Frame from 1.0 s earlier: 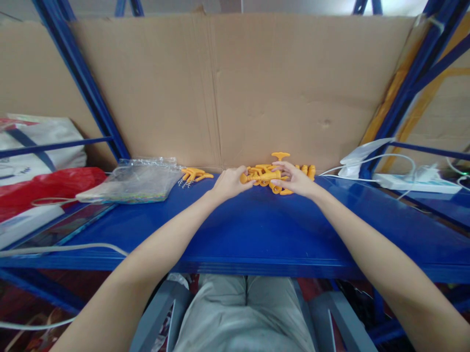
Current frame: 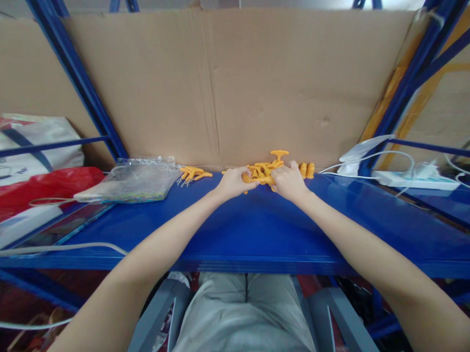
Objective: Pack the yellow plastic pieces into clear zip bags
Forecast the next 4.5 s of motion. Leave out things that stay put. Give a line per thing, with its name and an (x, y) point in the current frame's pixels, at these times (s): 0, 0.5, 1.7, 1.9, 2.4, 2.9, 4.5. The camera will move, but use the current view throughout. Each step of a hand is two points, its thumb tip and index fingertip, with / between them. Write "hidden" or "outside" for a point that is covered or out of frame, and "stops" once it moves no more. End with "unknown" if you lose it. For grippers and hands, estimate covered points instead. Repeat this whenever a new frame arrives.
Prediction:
yellow plastic corkscrew with sleeve: (263, 179) (262, 176) (261, 176) (260, 175) (260, 175) (259, 176) (266, 166)
left hand: (257, 182)/(250, 180) (254, 179)/(249, 172) (255, 180)/(248, 172) stops
right hand: (271, 179)/(272, 177) (270, 178)/(271, 178) (264, 180)/(266, 180) (263, 175)/(266, 174) (261, 178)/(264, 176) (259, 178)/(262, 179) (263, 168)/(270, 169)

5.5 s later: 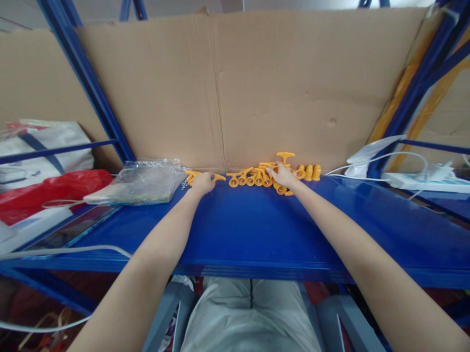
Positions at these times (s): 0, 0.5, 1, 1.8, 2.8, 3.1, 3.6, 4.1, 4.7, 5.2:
yellow T-handle corkscrew: (214, 177) (210, 180) (210, 182) (223, 179) (223, 166) (235, 172) (246, 174) (245, 175) (254, 182) (252, 181)
yellow plastic corkscrew sleeve: hidden hidden hidden (315, 172) (315, 180) (303, 173) (280, 180) (280, 180) (276, 179) (276, 182)
left hand: (213, 180)/(214, 177) (209, 183)/(216, 178) (210, 184)/(213, 181) (225, 170)/(223, 171) (224, 170)/(225, 168) (233, 172)/(237, 169) (243, 177)/(247, 171) (241, 178)/(244, 174) (258, 183)/(256, 186) (256, 185)/(254, 182)
right hand: (267, 168)/(276, 164) (306, 155)/(303, 152) (302, 173)/(299, 167) (311, 164)/(314, 161) (310, 188)/(313, 182) (301, 176)/(297, 172) (277, 184)/(270, 177) (277, 184)/(270, 178) (279, 182)/(271, 177) (276, 185)/(270, 181)

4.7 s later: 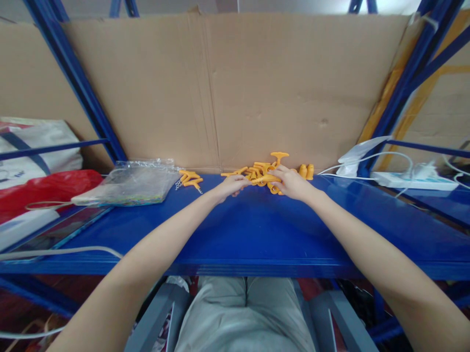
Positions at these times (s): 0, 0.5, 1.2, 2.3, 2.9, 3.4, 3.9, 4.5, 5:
left hand: (252, 183)/(250, 186) (250, 184)/(248, 181) (247, 181)/(246, 178) (249, 181)/(245, 178) (249, 180)/(246, 176) (253, 183)/(247, 184) (253, 181)/(251, 175) (257, 183)/(252, 183) (258, 183)/(252, 184)
right hand: (273, 181)/(265, 176) (270, 184)/(264, 181) (269, 185)/(262, 171) (269, 170)/(271, 182) (269, 175)/(272, 180) (264, 185)/(263, 175) (265, 180)/(270, 189) (264, 176)/(265, 181) (265, 184)/(263, 178)

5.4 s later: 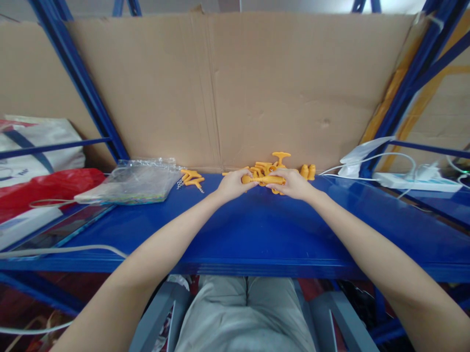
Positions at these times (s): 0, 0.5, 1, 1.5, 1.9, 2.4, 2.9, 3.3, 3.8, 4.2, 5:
yellow T-handle corkscrew: (249, 180) (262, 156) (254, 157) (254, 164) stops
yellow plastic corkscrew sleeve: (274, 180) (282, 162) (267, 165) (263, 170) hidden hidden hidden hidden hidden hidden hidden
yellow T-handle corkscrew: (196, 182) (198, 181) (200, 180) (210, 184) (212, 185) (218, 188) (232, 190) (237, 182) (239, 181) (243, 180) (242, 178)
yellow plastic corkscrew sleeve: hidden hidden hidden hidden hidden (306, 175) (309, 178) (300, 172) (273, 177) (267, 180) (265, 178)
left hand: (257, 183)/(252, 180) (210, 169)/(214, 161) (202, 186)/(207, 181) (206, 187)/(210, 183) (207, 188)/(212, 184) (213, 188)/(217, 186) (227, 192)/(230, 192) (239, 186)/(238, 184) (239, 183)/(239, 180) (248, 182)/(246, 177) (247, 180)/(242, 177)
right hand: (266, 185)/(264, 178) (277, 166)/(277, 158) (260, 162)/(263, 162) (260, 164)/(263, 166) (302, 165)/(301, 164) (304, 176)/(305, 170) (304, 183)/(307, 179) (302, 175)/(298, 169) (272, 181)/(266, 177) (267, 183)/(259, 179) (267, 171)/(265, 175)

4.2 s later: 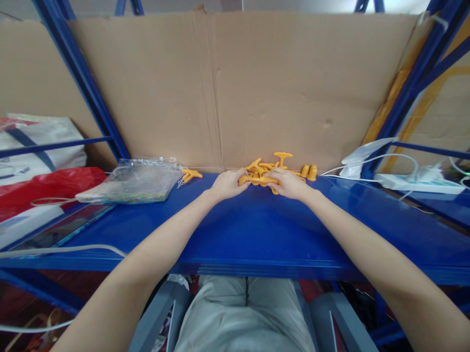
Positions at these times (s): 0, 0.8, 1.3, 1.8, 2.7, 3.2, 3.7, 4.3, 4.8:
yellow T-handle corkscrew: (245, 180) (243, 178) (244, 179) (244, 179) (244, 179) (244, 178) (245, 179) (287, 151) hidden
yellow plastic corkscrew sleeve: (268, 181) (266, 178) (266, 179) (267, 178) (267, 179) (267, 178) (268, 177) (304, 160) (294, 175)
left hand: (249, 183)/(247, 177) (248, 180)/(243, 177) (249, 181)/(244, 177) (249, 181)/(244, 177) (249, 181)/(244, 177) (250, 181)/(245, 177) (250, 181)/(246, 176) (201, 178)/(192, 171) (203, 182)/(199, 177)
right hand: (268, 183)/(260, 179) (268, 172)/(266, 175) (267, 179)/(272, 182) (268, 181)/(267, 178) (268, 176)/(268, 180) (267, 175)/(266, 178) (268, 174)/(269, 176) (297, 159)/(301, 158) (289, 176)/(289, 174)

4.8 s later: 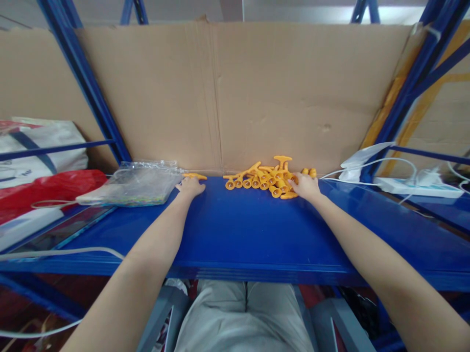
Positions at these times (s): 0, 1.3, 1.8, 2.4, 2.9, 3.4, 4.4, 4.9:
yellow T-handle corkscrew: (195, 177) (211, 186) (217, 190) (219, 190) (221, 188) (222, 190) (237, 180) (237, 182)
yellow plastic corkscrew sleeve: hidden hidden (305, 178) (310, 180) (314, 183) (307, 185) (277, 178) (275, 183)
left hand: (203, 184)/(199, 180) (214, 185)/(214, 187) (222, 189)/(223, 190) (223, 190)/(224, 191) (222, 187)/(225, 187) (217, 191)/(223, 187) (237, 183)/(237, 179) (237, 184)/(238, 180)

